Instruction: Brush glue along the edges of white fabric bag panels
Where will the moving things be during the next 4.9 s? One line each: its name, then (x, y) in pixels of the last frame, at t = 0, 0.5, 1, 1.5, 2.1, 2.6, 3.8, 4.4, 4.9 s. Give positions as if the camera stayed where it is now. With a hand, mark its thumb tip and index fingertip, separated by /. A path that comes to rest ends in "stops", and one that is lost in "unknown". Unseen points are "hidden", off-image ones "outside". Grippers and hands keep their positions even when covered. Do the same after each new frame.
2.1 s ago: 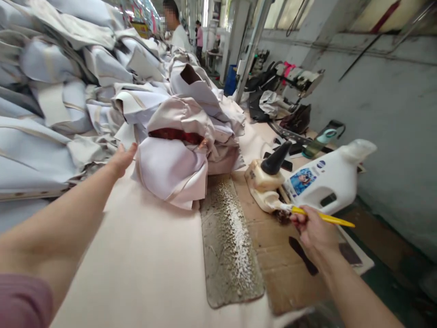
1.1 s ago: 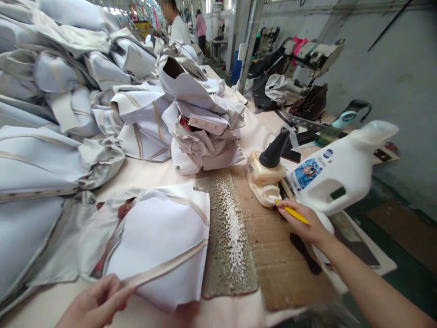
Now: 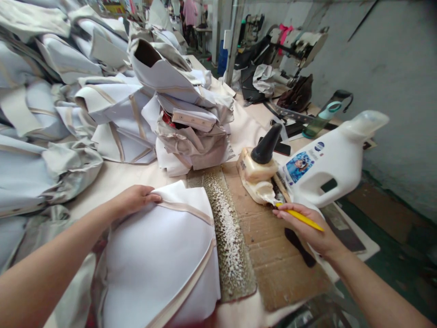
yellow-handled glue brush: (295, 214) (294, 223) (265, 238) (231, 255) (240, 250) (250, 232) (244, 230) (243, 188) (233, 199)
white fabric bag with beige seams and red lining: (156, 255) (164, 259) (162, 253) (158, 259) (165, 252) (170, 246) (173, 239) (175, 249) (172, 244)
left hand: (163, 197)/(158, 202) (169, 195)/(164, 201) (166, 194)/(162, 201) (165, 189)/(166, 195) (164, 180)/(164, 188) (205, 224)/(207, 208) (159, 284)/(158, 276) (213, 223)/(212, 206) (200, 206)/(196, 200)

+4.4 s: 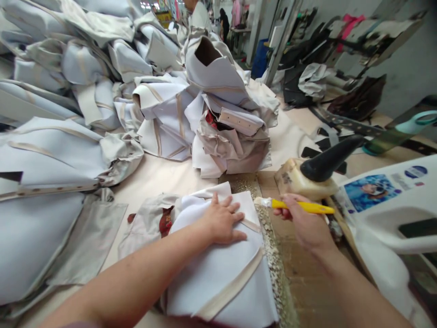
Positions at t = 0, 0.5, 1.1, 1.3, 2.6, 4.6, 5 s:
yellow-handled glue brush: (294, 206) (280, 216) (279, 211) (283, 217) (306, 255) (426, 305) (330, 234)
white fabric bag with beige seams and red lining: (205, 255) (204, 251) (202, 252) (205, 253) (202, 246) (200, 232) (220, 276)
left hand: (250, 238)/(246, 217) (237, 216)/(231, 208) (244, 237)/(242, 225) (245, 243)/(241, 231) (254, 299)/(253, 275) (215, 303)/(218, 302) (249, 249)/(246, 223)
right hand: (284, 195)/(281, 200) (263, 205)/(270, 218) (268, 210)/(275, 226) (269, 207)/(272, 222) (287, 243)/(289, 262) (394, 270)/(381, 273) (308, 219)/(308, 227)

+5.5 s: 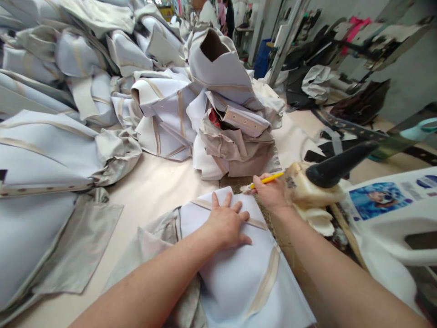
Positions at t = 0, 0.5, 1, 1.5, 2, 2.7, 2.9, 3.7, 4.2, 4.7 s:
yellow-handled glue brush: (262, 182) (265, 185) (288, 217) (278, 205) (299, 232) (302, 244) (309, 254) (309, 259) (342, 323) outside
white fabric bag with beige seams and red lining: (222, 264) (219, 255) (222, 252) (228, 250) (229, 252) (232, 267) (227, 268) (228, 265) (224, 264) (228, 265)
left hand: (254, 244)/(250, 218) (252, 245)/(249, 218) (244, 224)/(251, 218) (246, 223)/(251, 219) (249, 231)/(253, 219) (255, 254)/(256, 237) (273, 281)/(263, 247) (273, 291)/(263, 247) (271, 291)/(262, 248) (272, 289)/(274, 265)
right hand: (256, 180)/(259, 188) (256, 182)/(259, 191) (272, 211)/(278, 224) (264, 198)/(268, 208) (281, 220)/(285, 235) (287, 233)/(291, 250) (290, 240)/(295, 258) (293, 244)/(297, 258) (316, 297)/(322, 326) (331, 313)/outside

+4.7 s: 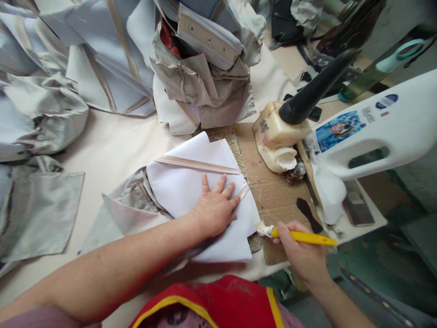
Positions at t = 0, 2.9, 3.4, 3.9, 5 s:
yellow-handled glue brush: (295, 235) (318, 208) (244, 205) (322, 157) (326, 171)
white fabric bag with beige seams and red lining: (186, 200) outside stops
right hand: (280, 221)/(280, 236) (297, 199)/(288, 192) (236, 211)/(234, 205) (308, 146)/(300, 153) (318, 163)/(307, 168)

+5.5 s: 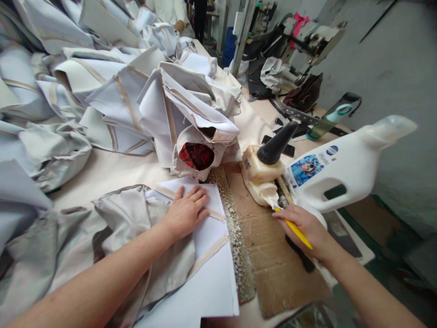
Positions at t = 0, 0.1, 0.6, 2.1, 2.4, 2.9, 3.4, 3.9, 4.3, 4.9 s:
yellow-handled glue brush: (290, 223) (295, 218) hidden (240, 208) (237, 212) (247, 216) (245, 232) (244, 238) (246, 253) (259, 281)
white fabric bag with beige seams and red lining: (167, 253) (167, 254) (171, 254) (172, 255) (173, 254) (172, 254) (167, 254) (165, 250) (162, 251) (158, 251)
left hand: (206, 211)/(210, 199) (206, 211)/(210, 199) (211, 215)/(210, 201) (210, 215)/(209, 202) (210, 214)/(209, 202) (208, 211)/(210, 202) (222, 286)/(222, 262) (221, 282)/(223, 257) (221, 282)/(223, 256) (218, 284)/(218, 264)

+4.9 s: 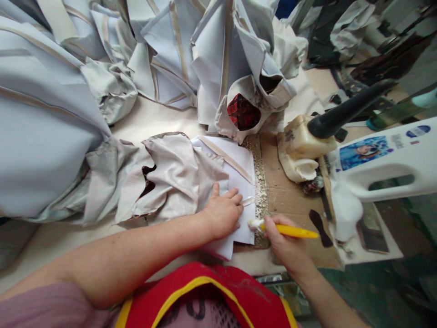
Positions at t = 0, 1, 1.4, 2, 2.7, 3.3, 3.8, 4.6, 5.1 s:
yellow-handled glue brush: (283, 230) (328, 276) (382, 265) (346, 235) (269, 178) (265, 172) (269, 192) (272, 201) (274, 215)
white fabric bag with beige seams and red lining: (191, 190) (197, 194) (200, 201) (206, 211) (204, 206) stops
left hand: (241, 224)/(242, 212) (216, 262)/(221, 226) unknown
right hand: (264, 216)/(266, 228) (300, 255)/(295, 265) (352, 238)/(335, 246) (328, 217)/(314, 228) (259, 165)/(261, 178) (256, 164)/(258, 177) (260, 184)/(260, 197) (260, 189)/(262, 203) (263, 205)/(264, 218)

